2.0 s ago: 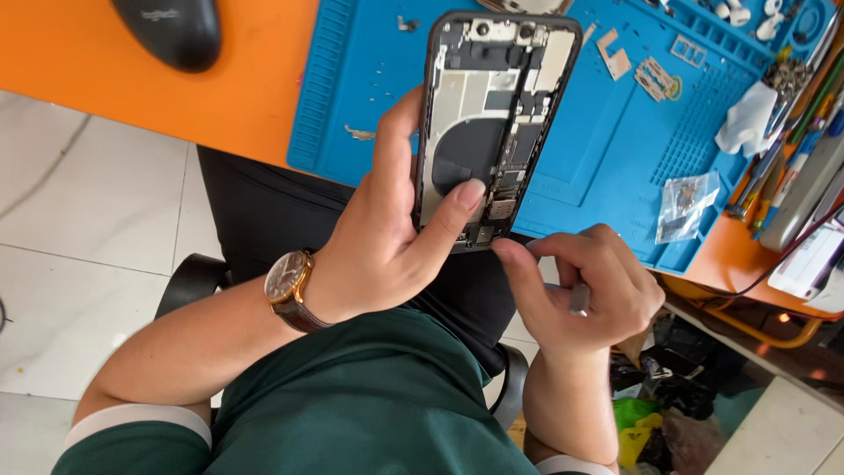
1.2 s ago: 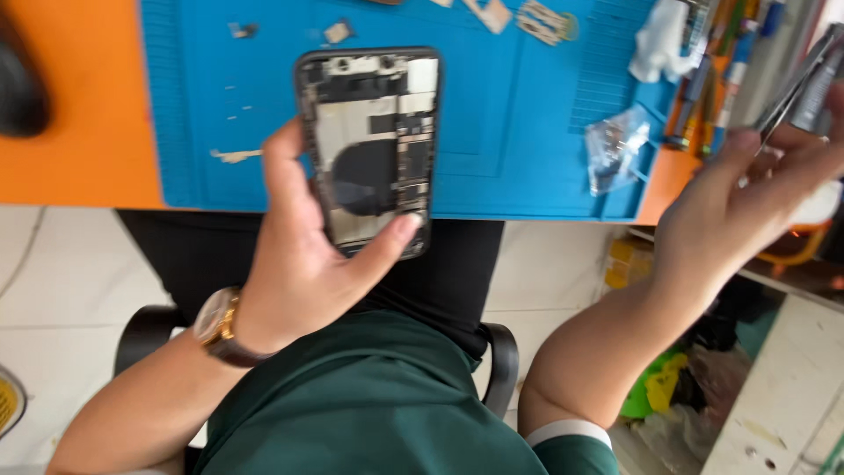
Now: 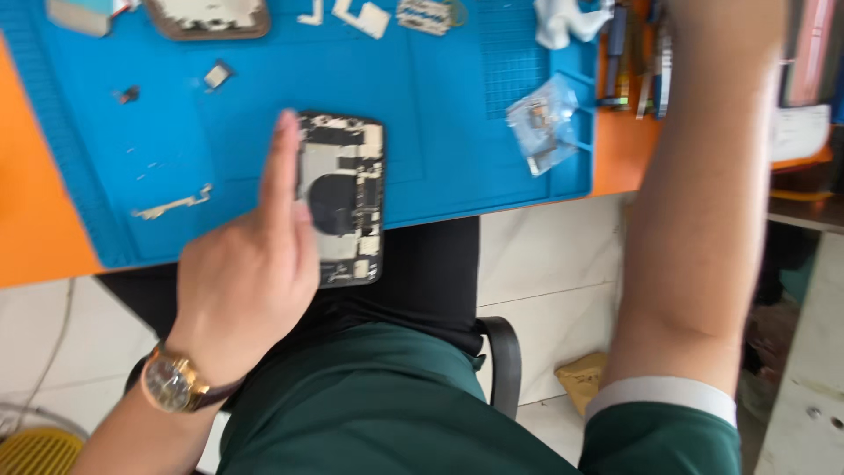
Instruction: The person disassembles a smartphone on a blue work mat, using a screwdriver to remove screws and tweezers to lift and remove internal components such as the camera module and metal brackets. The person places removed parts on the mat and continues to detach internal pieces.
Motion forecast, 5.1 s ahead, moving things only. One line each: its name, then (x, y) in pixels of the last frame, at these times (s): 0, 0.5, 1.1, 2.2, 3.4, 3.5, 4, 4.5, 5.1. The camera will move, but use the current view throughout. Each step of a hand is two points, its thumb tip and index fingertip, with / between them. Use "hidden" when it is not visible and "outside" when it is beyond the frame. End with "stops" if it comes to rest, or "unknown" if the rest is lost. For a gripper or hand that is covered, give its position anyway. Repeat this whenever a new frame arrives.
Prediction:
opened smartphone chassis: (338, 198) (361, 189) (369, 187) (347, 185) stops
silver screwdriver with blue cap: hidden hidden (423, 187) (362, 164) (420, 160) (421, 158) (403, 169) stops
left hand: (300, 210)/(283, 125) (322, 236)/(319, 169) (368, 280)/(344, 211) (353, 234)/(307, 177) (274, 200)/(271, 211) (269, 204)/(270, 208) (291, 185)/(281, 201) (298, 177)/(296, 183) (307, 179)/(301, 183)

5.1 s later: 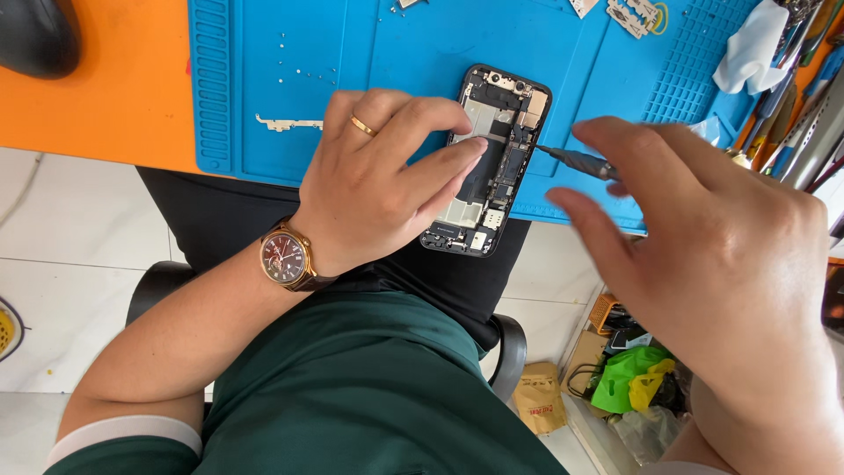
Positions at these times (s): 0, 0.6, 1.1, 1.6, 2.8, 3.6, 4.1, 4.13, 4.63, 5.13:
silver screwdriver with blue cap: (609, 170) (552, 195) (566, 236) (565, 232) (569, 244) (715, 232) (785, 229) (787, 229) (831, 230) outside
left hand: (464, 144)/(470, 149) (481, 156)/(471, 161) (481, 171)/(447, 175) (468, 147)/(461, 166) (467, 158)/(464, 178) (501, 88)/(484, 87) unknown
right hand: (561, 193)/(580, 143) (542, 197)/(549, 193) (550, 226)/(578, 247) (544, 219)/(571, 237) (559, 233)/(565, 236) (679, 211)/(682, 204) (720, 212)/(714, 204) (722, 214)/(715, 205) (754, 225)/(741, 204) (839, 148)/outside

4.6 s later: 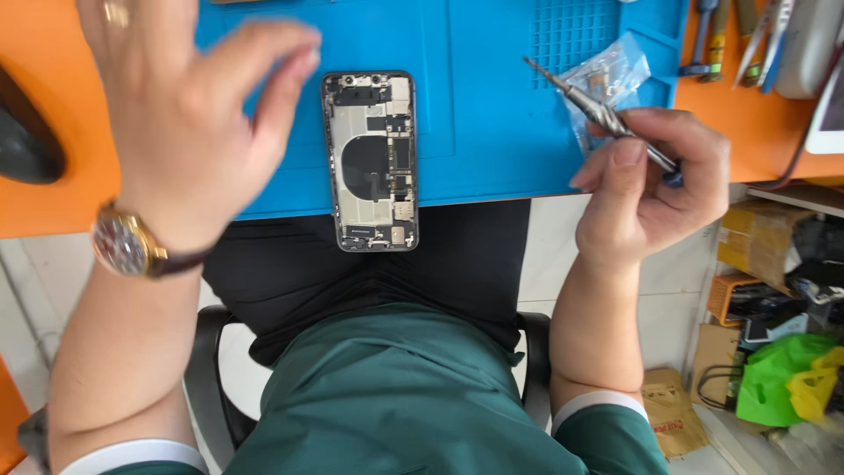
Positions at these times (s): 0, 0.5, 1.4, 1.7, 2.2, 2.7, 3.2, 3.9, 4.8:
silver screwdriver with blue cap: (607, 120) (799, 25) (748, 7) stops
yellow and olive screwdriver: (720, 33) (720, 33) (533, 89) (468, 109) (358, 68) (359, 68) (339, 66) (334, 66) (439, 100)
left hand: (306, 45)/(309, 57) (320, 173)/(328, 165) (328, 219)/(313, 142) (329, 221)/(316, 130) (336, 212)/(322, 135) (340, 211)/(319, 137) (343, 207)/(314, 143) (321, 213)/(308, 145) (304, 36)/(299, 62)
right hand: (632, 140)/(635, 121) (780, 10)/(792, 9) unknown

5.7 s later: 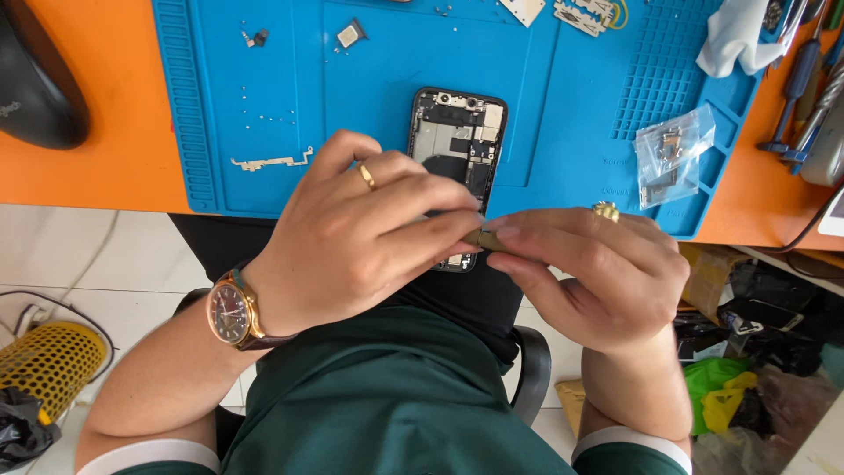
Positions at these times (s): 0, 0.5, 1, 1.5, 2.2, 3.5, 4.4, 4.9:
opened smartphone chassis: (454, 178) (454, 178) (454, 178) (454, 178) (454, 178) (454, 178) (454, 178) (449, 202)
yellow and olive screwdriver: (508, 244) (510, 236) (542, 151) (539, 154) hidden (537, 77) (681, 228) (626, 266)
left hand: (479, 223)/(472, 219) (445, 197)/(445, 202) (470, 241)/(436, 161) (476, 244)/(440, 156) (472, 243)/(445, 154) (499, 140)/(439, 23) (439, 341)/(393, 322) (382, 244)/(363, 258)
right hand: (493, 258)/(513, 234) (467, 235)/(481, 205) (539, 153)/(540, 153) (529, 143)/(524, 153) (492, 170)/(483, 138) (527, 62)/(527, 59) (667, 229)/(678, 217) (573, 224)/(579, 227)

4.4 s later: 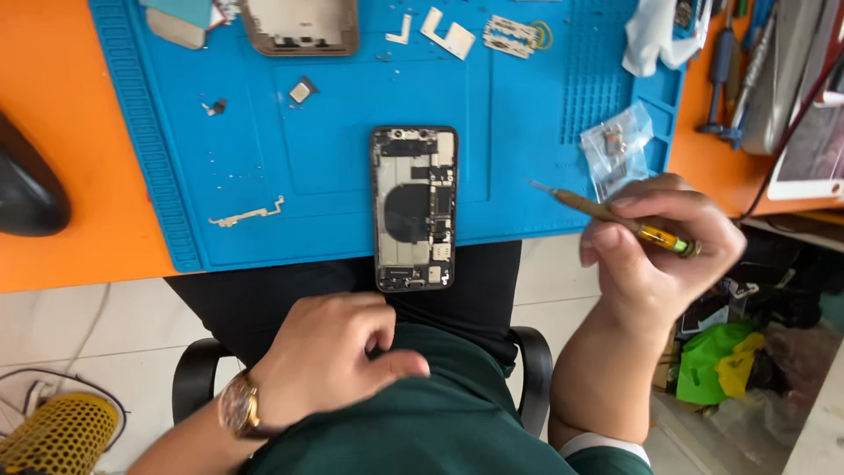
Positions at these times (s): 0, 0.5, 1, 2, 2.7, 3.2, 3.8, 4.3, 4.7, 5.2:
opened smartphone chassis: (414, 208) (413, 224) (423, 202) (419, 201) (403, 231) (399, 249) (405, 252) (405, 265) (401, 262) (399, 259)
yellow and olive screwdriver: (620, 220) (582, 261) (513, 219) (522, 199) (454, 75) (548, 186) (502, 256) (470, 260) (450, 278) (483, 252)
left hand: (424, 357)/(380, 344) (354, 274)/(340, 288) (357, 234)/(335, 251) (356, 238)/(341, 244) (351, 293)/(355, 322) (350, 307)/(349, 339) (363, 296)/(360, 338) (372, 321)/(358, 350) (372, 321)/(354, 353) (362, 314)/(348, 351)
right hand: (606, 224)/(618, 209) (529, 228)/(534, 230) (483, 192)/(475, 192) (496, 203)/(501, 193) (424, 90)/(434, 85) (568, 176)/(533, 161) (469, 234)/(476, 246) (434, 234)/(434, 237) (434, 239)/(440, 249) (451, 230)/(453, 243)

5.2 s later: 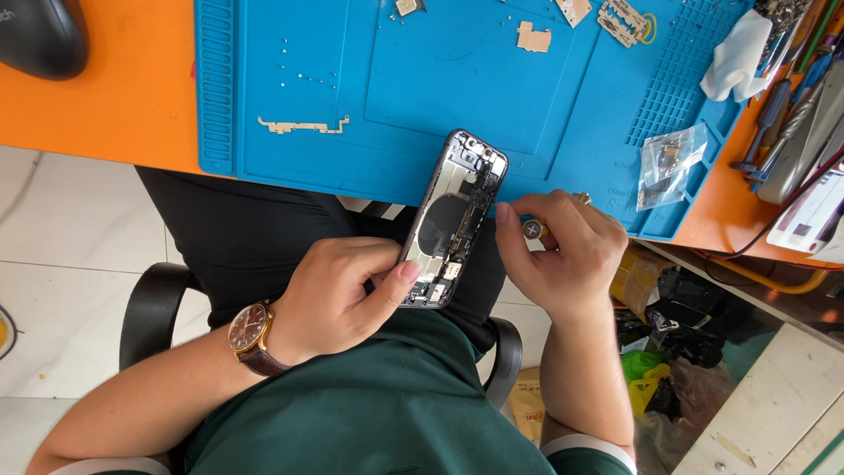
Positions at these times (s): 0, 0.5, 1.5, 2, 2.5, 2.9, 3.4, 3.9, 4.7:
yellow and olive screwdriver: (537, 231) (526, 231) (542, 191) (537, 159) (530, 196) (531, 196) (510, 211) (658, 144) (639, 205)
dual camera module: (494, 172) (494, 172) (494, 172) (494, 172) (494, 172) (494, 172) (490, 176) (580, 123) (569, 62)
left hand: (410, 266)/(378, 303) (412, 267)/(381, 303) (392, 235)/(373, 282) (397, 243)/(364, 276) (397, 243)/(364, 275) (397, 243)/(366, 276) (398, 245)/(366, 277) (400, 244)/(366, 277) (409, 244)/(372, 279)
right hand: (507, 202)/(508, 216) (492, 204)/(496, 208) (512, 169)/(503, 163) (516, 156)/(508, 159) (532, 189)/(507, 155) (524, 193)/(501, 168) (484, 201)/(494, 179) (618, 121)/(599, 129) (684, 192)/(605, 170)

